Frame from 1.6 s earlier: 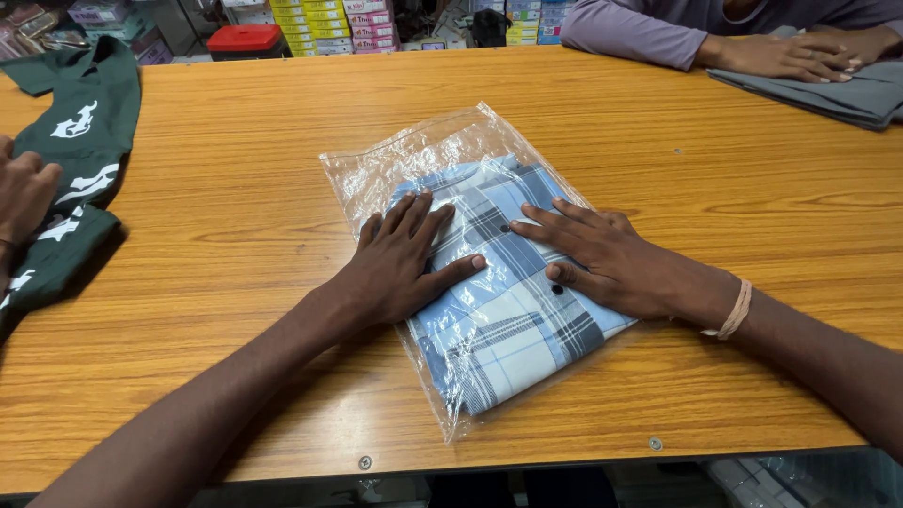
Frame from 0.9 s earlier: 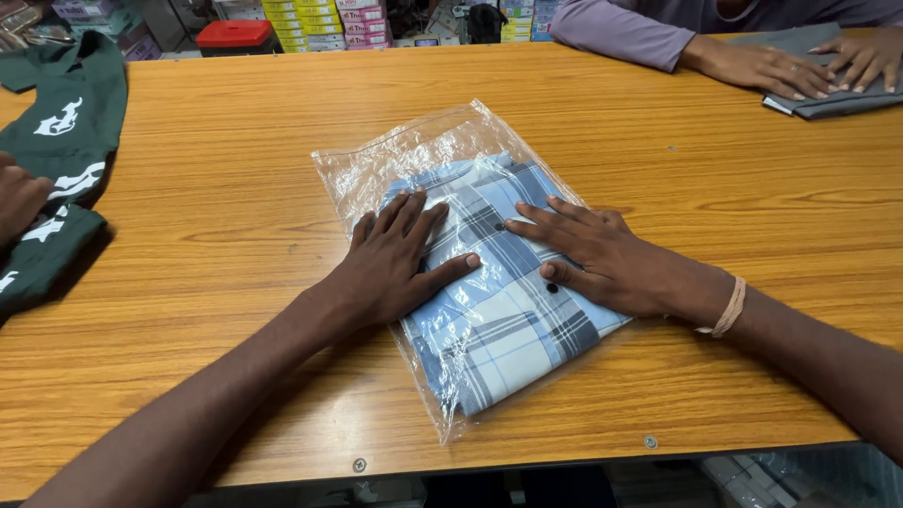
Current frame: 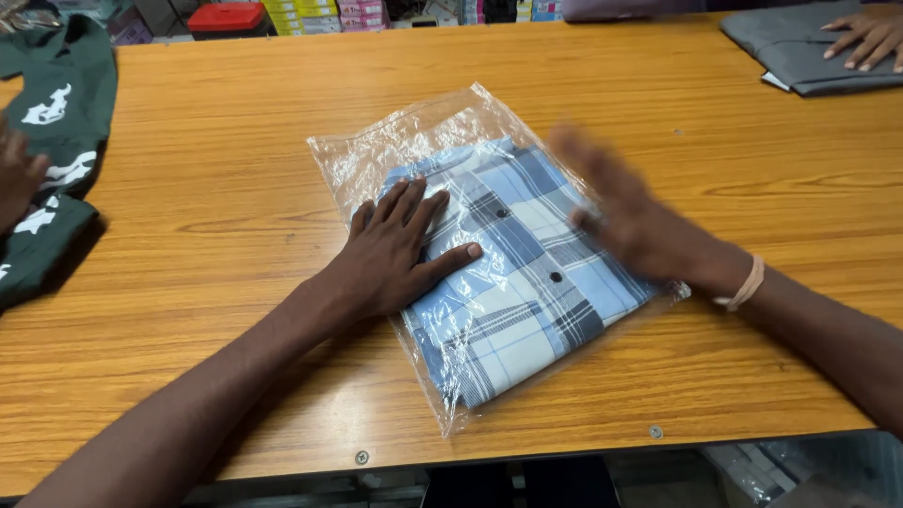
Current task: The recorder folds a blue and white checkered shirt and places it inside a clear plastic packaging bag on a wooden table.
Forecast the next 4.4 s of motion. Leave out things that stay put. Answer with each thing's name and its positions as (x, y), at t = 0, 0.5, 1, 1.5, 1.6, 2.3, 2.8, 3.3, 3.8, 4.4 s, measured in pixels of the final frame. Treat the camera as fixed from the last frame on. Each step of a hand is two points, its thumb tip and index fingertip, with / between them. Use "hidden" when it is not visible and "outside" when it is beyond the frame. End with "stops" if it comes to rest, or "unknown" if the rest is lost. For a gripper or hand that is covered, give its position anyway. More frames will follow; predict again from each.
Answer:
blue checkered shirt in clear plastic bag: (491, 264) (491, 264) (516, 274) (516, 277) (517, 277) (532, 305) (532, 303) (544, 327) stops
left hand: (472, 254)/(437, 193) (470, 256)/(437, 196) (480, 268)/(459, 198) (486, 277)/(462, 205) (486, 277)/(465, 205) (466, 260)/(451, 200) (398, 191)/(365, 148) (394, 202)/(412, 183) (412, 200)/(404, 193) (397, 190)/(399, 181)
right hand: (569, 215)/(558, 138) (599, 190)/(643, 90) (562, 236)/(545, 229) (541, 255)/(527, 191) (541, 254)/(523, 190) (578, 201)/(591, 164) (597, 171)/(612, 136) (608, 173)/(597, 153) (599, 178)/(609, 176) (609, 179)/(615, 175)

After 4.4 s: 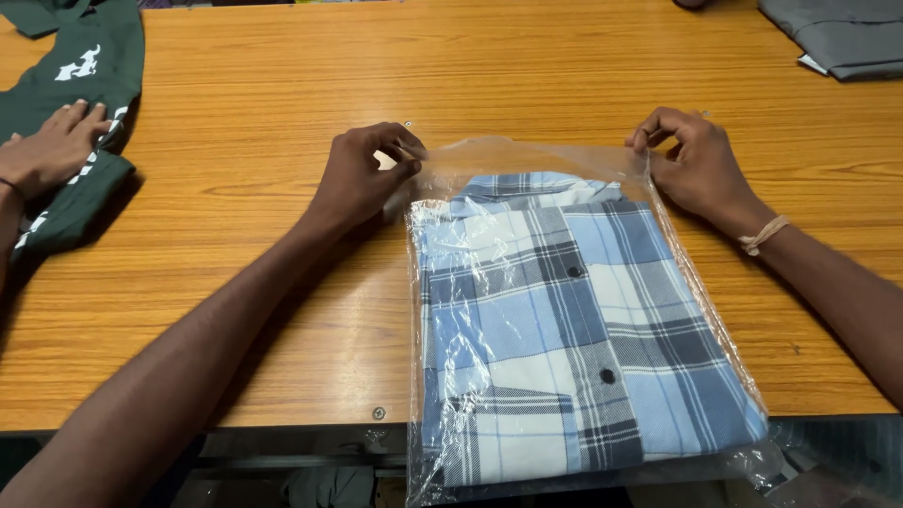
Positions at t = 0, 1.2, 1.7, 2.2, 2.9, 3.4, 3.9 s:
left hand: (416, 162)/(418, 153) (470, 230)/(472, 185) (499, 246)/(497, 198) (496, 251)/(493, 199) (497, 251)/(488, 201) (501, 250)/(498, 197) (500, 260)/(502, 190)
right hand: (633, 156)/(640, 152) (569, 233)/(570, 186) (555, 223)/(558, 173) (556, 229)/(551, 173) (547, 237)/(553, 184) (545, 243)/(556, 175) (545, 242)/(552, 186)

